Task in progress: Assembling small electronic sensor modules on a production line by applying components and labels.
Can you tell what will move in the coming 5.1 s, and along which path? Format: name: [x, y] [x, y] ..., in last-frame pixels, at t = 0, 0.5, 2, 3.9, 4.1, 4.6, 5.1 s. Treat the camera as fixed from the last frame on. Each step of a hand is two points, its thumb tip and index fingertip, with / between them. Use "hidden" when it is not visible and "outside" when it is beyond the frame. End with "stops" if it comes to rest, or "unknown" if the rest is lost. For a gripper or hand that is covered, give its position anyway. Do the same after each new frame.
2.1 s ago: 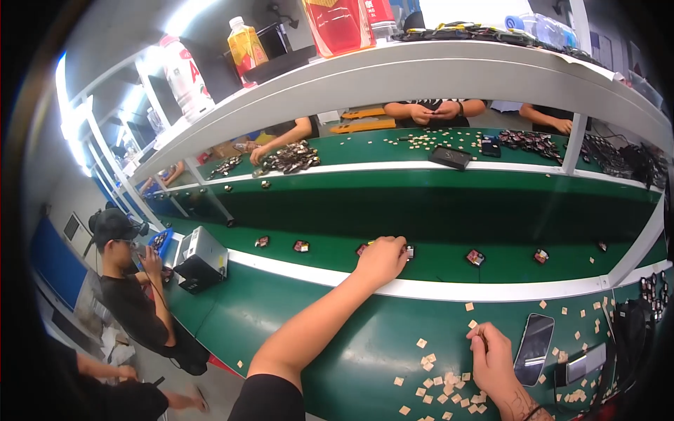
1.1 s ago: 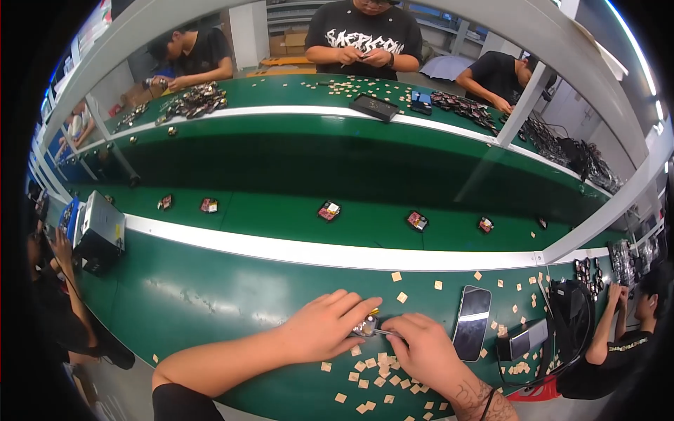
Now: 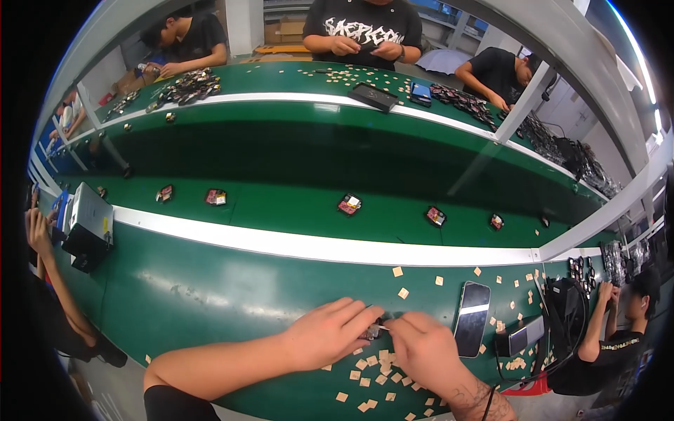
small black and red sensor module: [373, 329] [378, 336] [375, 337] [358, 220] stops
small black and red sensor module: [216, 197] [216, 197] [216, 197] [383, 332] [375, 334] stops
black metal tweezers: [384, 328] [403, 326] [393, 337] [391, 324] [397, 333] stops
left hand: [365, 344]/[381, 311] [367, 353]/[382, 325] [366, 348]/[372, 330] [373, 347]/[391, 310] [377, 349]/[394, 313] [367, 351]/[381, 312] [364, 348]/[369, 329]
right hand: [397, 339]/[390, 328] [383, 329]/[381, 315] [377, 334]/[381, 324] [397, 346]/[393, 334] [392, 339]/[392, 326] [379, 343]/[382, 324] [384, 335]/[385, 327]

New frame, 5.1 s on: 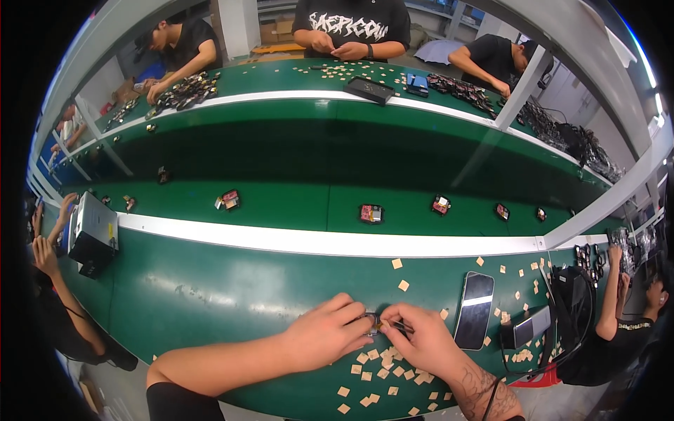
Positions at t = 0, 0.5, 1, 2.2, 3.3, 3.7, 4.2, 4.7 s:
small black and red sensor module: [373, 325] [373, 331] [370, 328] [374, 335] [369, 215] stops
small black and red sensor module: [229, 199] [229, 199] [229, 199] [229, 199] [348, 279] [397, 305] [359, 321] [353, 320]
black metal tweezers: [398, 327] [397, 326] [401, 326] [388, 330] hidden hidden [381, 309] [389, 311]
left hand: [365, 343]/[370, 324] [356, 343]/[369, 326] [352, 343]/[363, 334] [358, 343]/[363, 327] [307, 208]/[304, 183] [353, 298]/[359, 276] [353, 334]/[375, 300] [359, 330]/[373, 303]
right hand: [384, 330]/[385, 322] [383, 329]/[381, 320] [390, 331]/[382, 320] [379, 322]/[381, 313] [398, 301]/[399, 300] [398, 306]/[390, 298] [388, 333]/[380, 320] [385, 321]/[386, 309]

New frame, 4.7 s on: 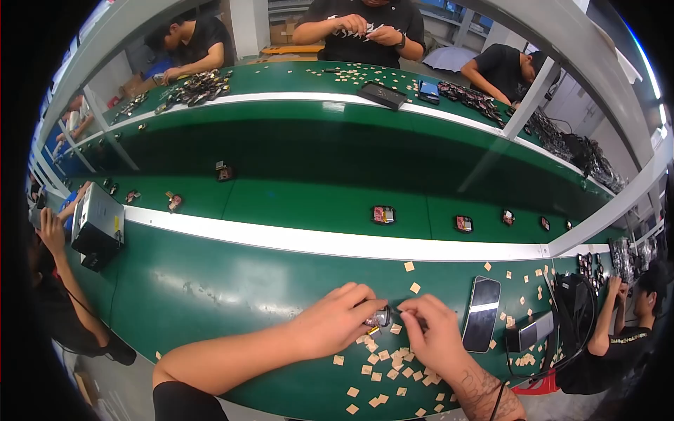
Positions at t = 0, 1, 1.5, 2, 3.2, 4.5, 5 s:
small black and red sensor module: [378, 318] [387, 325] [397, 323] [388, 325] [405, 330] [411, 204] [411, 204]
small black and red sensor module: [224, 172] [224, 172] [224, 172] [224, 172] [224, 172] [399, 297] [411, 317]
black metal tweezers: [400, 313] [408, 321] [406, 323] [401, 326] [405, 323] hidden hidden
left hand: [370, 331]/[385, 304] [369, 336]/[381, 317] [364, 339]/[374, 328] [369, 337]/[371, 324] [377, 336]/[385, 312] [370, 298]/[376, 278] [357, 333]/[381, 294]
right hand: [396, 322]/[398, 310] [396, 320]/[392, 310] [398, 329]/[388, 316] [388, 329]/[385, 317] [390, 325]/[389, 315] [414, 304]/[406, 293] [394, 320]/[382, 308]

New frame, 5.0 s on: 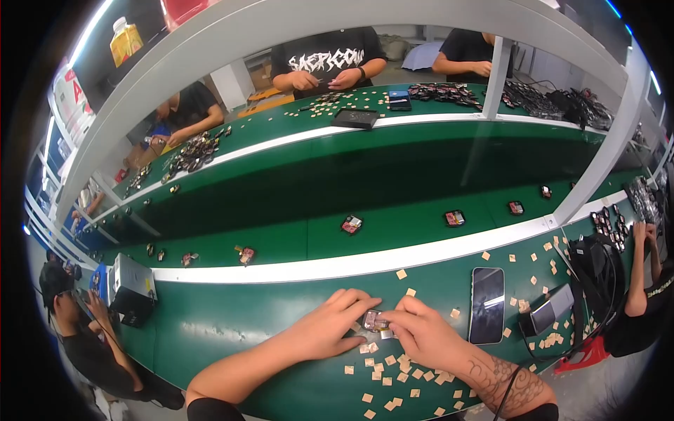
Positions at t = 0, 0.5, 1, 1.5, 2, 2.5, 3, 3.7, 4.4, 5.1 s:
small black and red sensor module: [375, 321] [354, 321] [356, 325] [357, 328] [362, 325] [360, 326] [353, 330] [358, 326] [363, 329] [358, 333]
black metal tweezers: hidden [396, 324] [401, 324] [395, 321] [402, 325] [407, 323] [398, 329] [413, 324] [399, 330] [403, 331]
left hand: [364, 344]/[378, 304] [375, 343]/[388, 303] [374, 343]/[383, 312] [375, 346]/[378, 323] [374, 345]/[378, 332] [374, 346]/[376, 333] [376, 344]/[373, 329] [373, 345]/[378, 334] [375, 346]/[374, 330] [377, 342]/[374, 327]
right hand: [393, 327]/[379, 317] [407, 339]/[394, 330] [396, 329]/[391, 314] [400, 332]/[396, 325] [391, 330]/[394, 318] [399, 329]/[392, 317] [389, 333]/[383, 321] [400, 329]/[394, 318] [388, 333]/[383, 320] [388, 332]/[386, 325]

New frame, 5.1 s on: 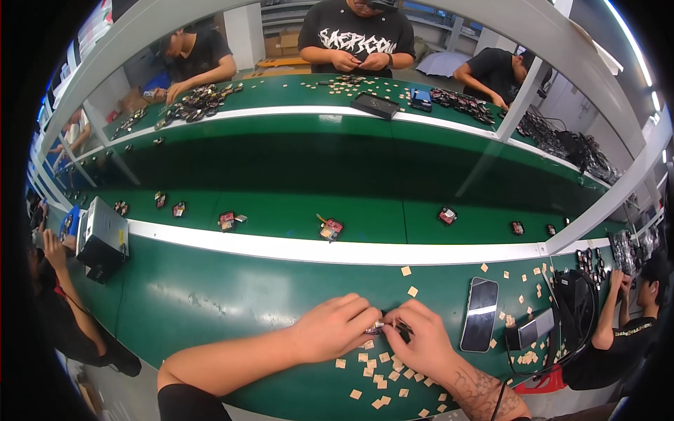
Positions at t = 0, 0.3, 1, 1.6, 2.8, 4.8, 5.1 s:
small black and red sensor module: [375, 327] [376, 324] [392, 300] [480, 222] stops
small black and red sensor module: [331, 228] [331, 228] [331, 228] [374, 232] [384, 312] [377, 324] [376, 326]
black metal tweezers: [401, 328] [403, 326] [411, 311] hidden [389, 316] [395, 332] [397, 330]
left hand: [373, 337]/[374, 321] [372, 336]/[374, 319] [386, 301]/[390, 291] [351, 244]/[369, 220] [372, 337]/[387, 300] [365, 347]/[373, 327] [367, 346]/[372, 327]
right hand: [386, 328]/[386, 320] [388, 326]/[388, 319] [394, 311]/[397, 294] [413, 300]/[409, 292] [395, 336]/[394, 327] [385, 334]/[380, 321] [383, 333]/[381, 321]

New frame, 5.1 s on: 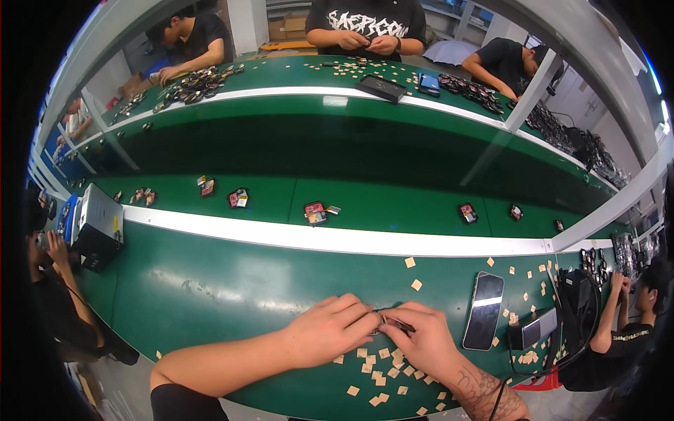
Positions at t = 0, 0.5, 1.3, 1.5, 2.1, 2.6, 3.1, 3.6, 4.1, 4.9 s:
small black and red sensor module: [377, 323] [379, 322] [412, 207] [427, 206] stops
small black and red sensor module: [315, 213] [315, 213] [347, 217] [351, 217] [402, 308] [378, 303] [388, 316] [388, 316] [380, 313] [381, 314]
black metal tweezers: [398, 324] [395, 323] hidden hidden hidden [401, 316] [415, 310] [416, 317] [421, 317] [409, 321]
left hand: [365, 340]/[372, 321] [364, 338]/[371, 321] [381, 200]/[379, 183] [348, 224]/[354, 195] [367, 327]/[379, 294] [377, 326]/[380, 301] [375, 335]/[390, 308] [372, 329]/[388, 311] [364, 331]/[380, 319] [371, 332]/[380, 316]
right hand: [383, 327]/[382, 314] [382, 318]/[382, 306] [425, 290]/[418, 290] [421, 292]/[421, 301] [416, 299]/[414, 297] [408, 327]/[404, 315] [399, 310]/[397, 297] [407, 322]/[399, 315] [407, 325]/[405, 314] [395, 327]/[394, 314]

